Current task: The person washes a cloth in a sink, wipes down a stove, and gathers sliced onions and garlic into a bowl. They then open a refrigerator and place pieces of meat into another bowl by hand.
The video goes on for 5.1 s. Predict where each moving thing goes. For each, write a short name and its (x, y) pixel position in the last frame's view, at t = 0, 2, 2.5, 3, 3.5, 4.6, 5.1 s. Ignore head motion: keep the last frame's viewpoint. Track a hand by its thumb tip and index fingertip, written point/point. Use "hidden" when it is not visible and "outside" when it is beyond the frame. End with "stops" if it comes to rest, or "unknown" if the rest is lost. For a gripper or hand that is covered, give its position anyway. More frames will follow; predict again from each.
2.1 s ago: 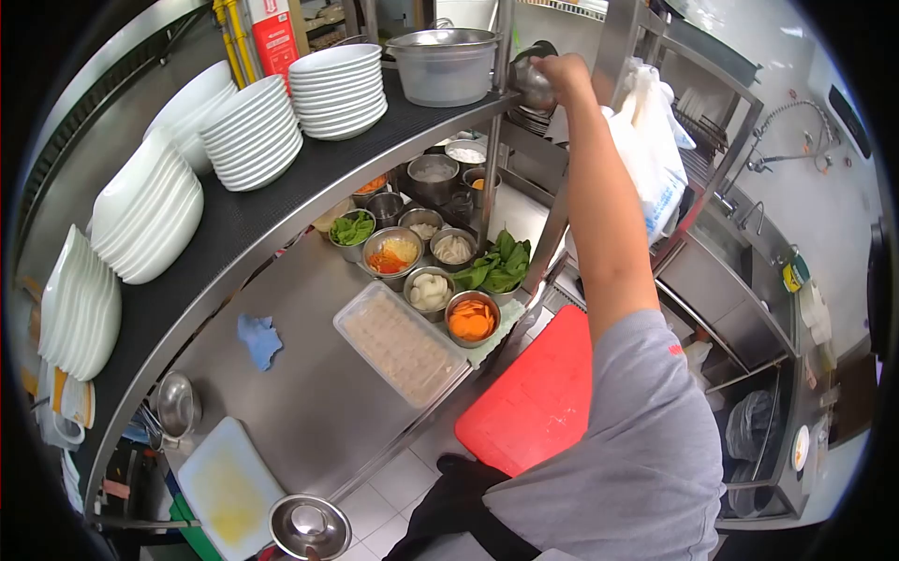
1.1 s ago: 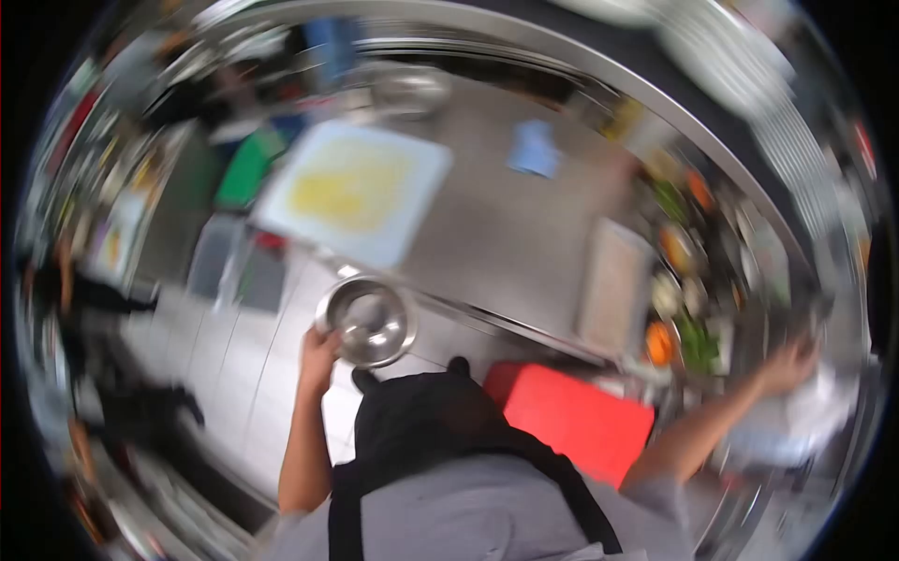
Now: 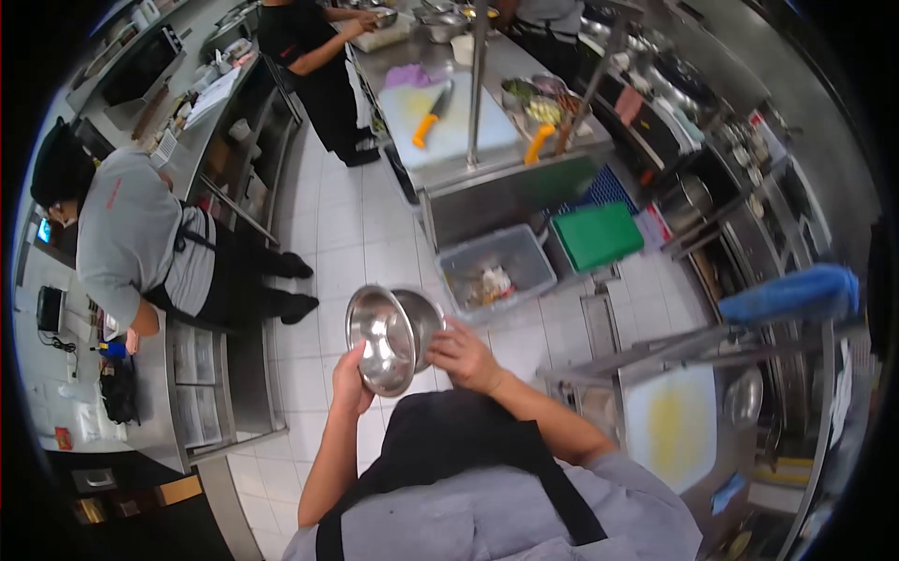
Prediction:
steel mixing bowl: (379, 341) hidden hidden (455, 70) (324, 84) (242, 88) (248, 64)
sliced red onions: hidden hidden hidden hidden (313, 78) (241, 89) (248, 64)

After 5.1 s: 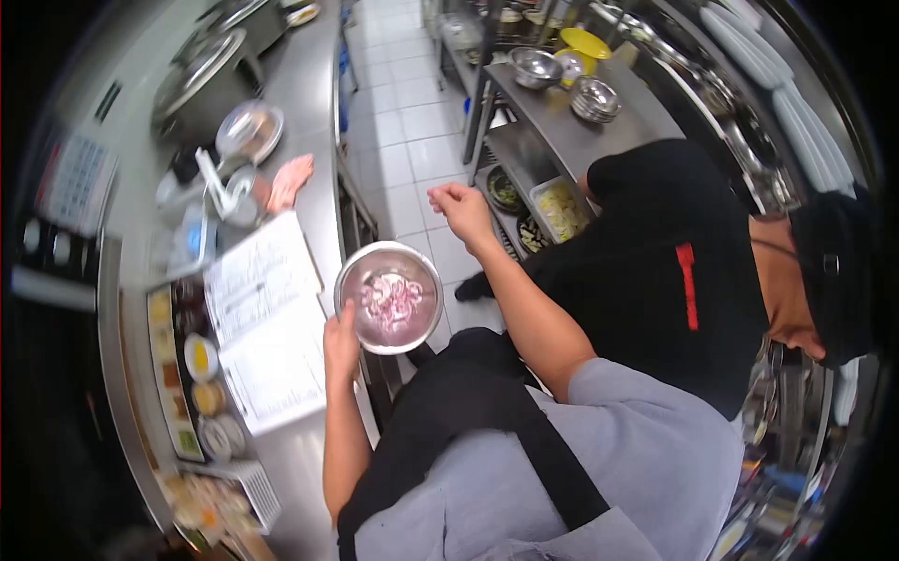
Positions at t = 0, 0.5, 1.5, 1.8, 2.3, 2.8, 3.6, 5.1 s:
steel mixing bowl: (389, 297) (408, 155) (438, 21) (461, 14) (485, 7) (484, 3) (460, 1) outside
sliced red onions: (391, 300) (409, 167) (437, 29) (458, 21) (477, 15) (477, 10) (452, 9) outside
round white food pieces: hidden hidden (501, 14) (506, 15) outside outside (464, 0) outside
pale food strips: hidden hidden hidden hidden hidden hidden (465, 5) outside
left hand: (350, 295)/(357, 309) (379, 134)/(381, 157) (423, 0)/(419, 12) outside outside outside outside outside
right hand: (435, 189)/(431, 194) (523, 116)/(520, 119) (503, 11)/(506, 9) (507, 12)/(507, 12) outside (535, 15)/(540, 26) (541, 15)/(539, 22) outside

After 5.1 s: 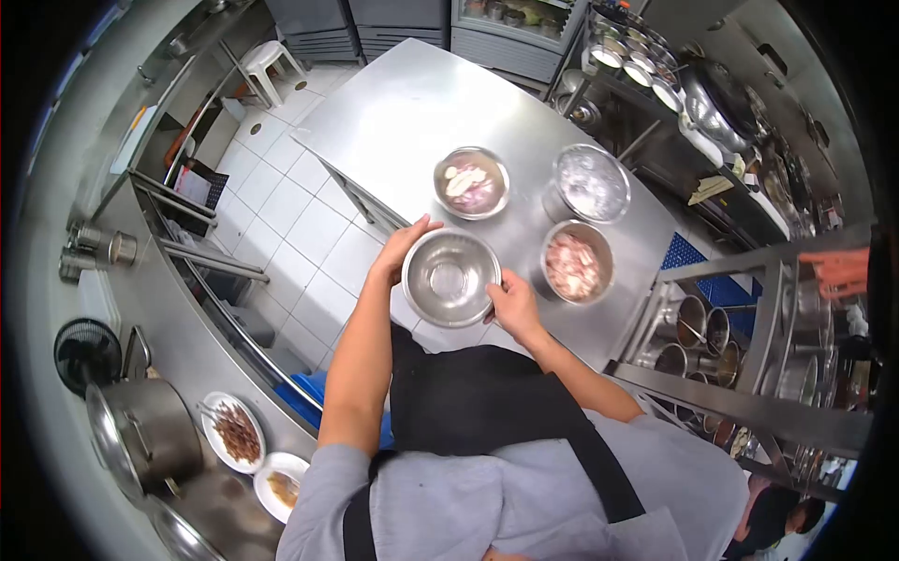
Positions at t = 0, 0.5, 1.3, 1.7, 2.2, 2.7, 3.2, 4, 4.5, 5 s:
steel mixing bowl: (451, 278) (391, 120) stops
gray refrigerator door: (309, 17) (309, 17) (309, 17) (309, 17) outside outside outside stops
left hand: (431, 216)/(435, 224) (264, 117)/(280, 129) (213, 172)/(210, 178) outside outside (180, 0)/(180, 0) outside outside stops
right hand: (488, 285)/(482, 283) (358, 154)/(357, 158) (309, 50)/(309, 54) (312, 21)/(312, 26) outside outside outside outside stops

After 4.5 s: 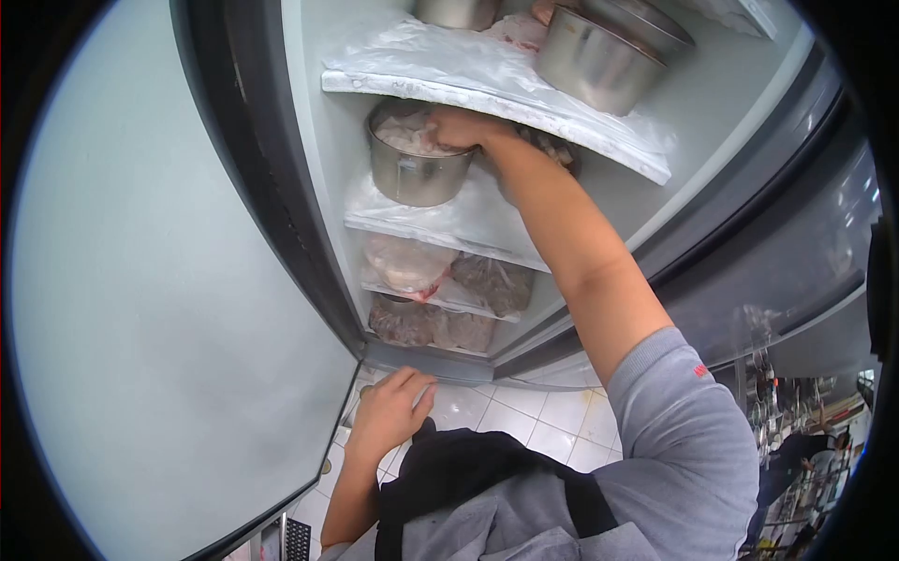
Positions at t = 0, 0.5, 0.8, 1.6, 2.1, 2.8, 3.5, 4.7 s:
steel mixing bowl: outside outside outside outside outside outside outside (374, 439)
pale raw meat slices: (424, 135) (413, 133) (433, 126) (482, 141) (520, 219) (708, 550) outside (371, 436)
left hand: (431, 387)/(430, 380) (424, 397)/(422, 389) (417, 403)/(415, 397) (422, 309)/(425, 296) (490, 323)/(493, 318) (546, 464)/(541, 465) (566, 484)/(558, 483) (343, 438)/(359, 425)
right hand: (430, 136)/(431, 124) (412, 138)/(417, 127) (431, 114)/(432, 113) (494, 124)/(492, 135) (542, 199)/(526, 203) (709, 548)/(706, 548) outside (469, 304)/(468, 298)

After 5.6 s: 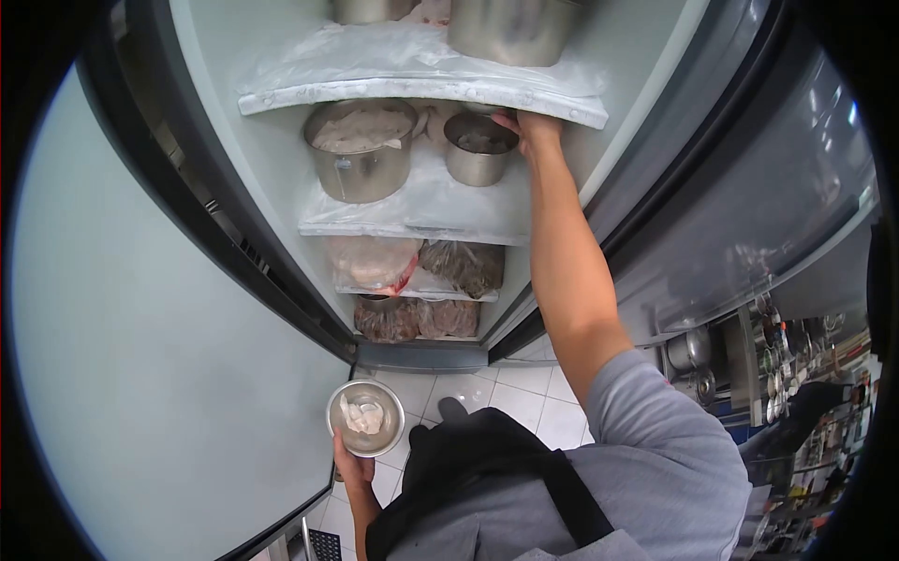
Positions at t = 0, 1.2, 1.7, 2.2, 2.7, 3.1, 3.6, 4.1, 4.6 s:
steel mixing bowl: (365, 418) (385, 377) (405, 272) (409, 251) (403, 257) (399, 263) (407, 256) (407, 256) (383, 337)
pale raw meat slices: (361, 415) (381, 373) (397, 275) (404, 258) (394, 266) (392, 269) (397, 263) (399, 263) (377, 341)
small steel container of brown food pieces: (489, 109) (358, 118) (358, 118) (358, 118) (358, 118) hidden hidden hidden hidden
small translucent raw meat piece: hidden hidden hidden (407, 204) (411, 264) (409, 272) (416, 265) (418, 263) (396, 340)
left hand: (334, 425)/(349, 408) (342, 383)/(359, 366) (357, 264)/(377, 259) (361, 242)/(387, 236) (353, 251)/(379, 242) (352, 255)/(375, 249) (358, 250)/(381, 244) (355, 248)/(381, 240) (334, 335)/(356, 321)
right hand: (520, 86)/(512, 83) (467, 134)/(469, 125) (467, 110)/(470, 116) (418, 198)/(407, 196) (404, 213)/(398, 202) (467, 133)/(473, 122) (465, 126)/(473, 116) (412, 108)/(416, 118) (421, 80)/(421, 74)

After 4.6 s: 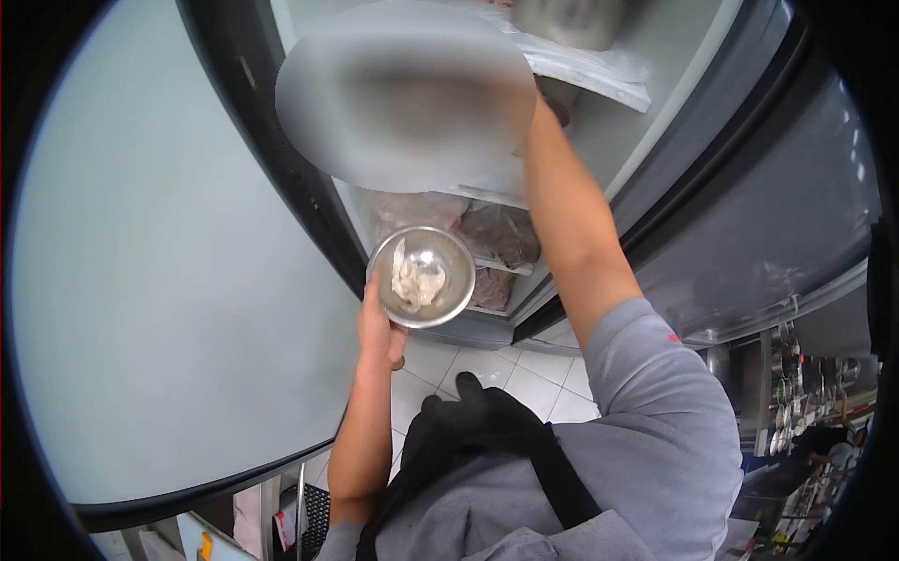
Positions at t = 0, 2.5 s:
steel mixing bowl: (421, 276) outside
pale raw meat slices: (414, 282) outside
left hand: (374, 268)/(397, 262) (623, 501)/(625, 497)
right hand: (484, 53)/(484, 48) outside

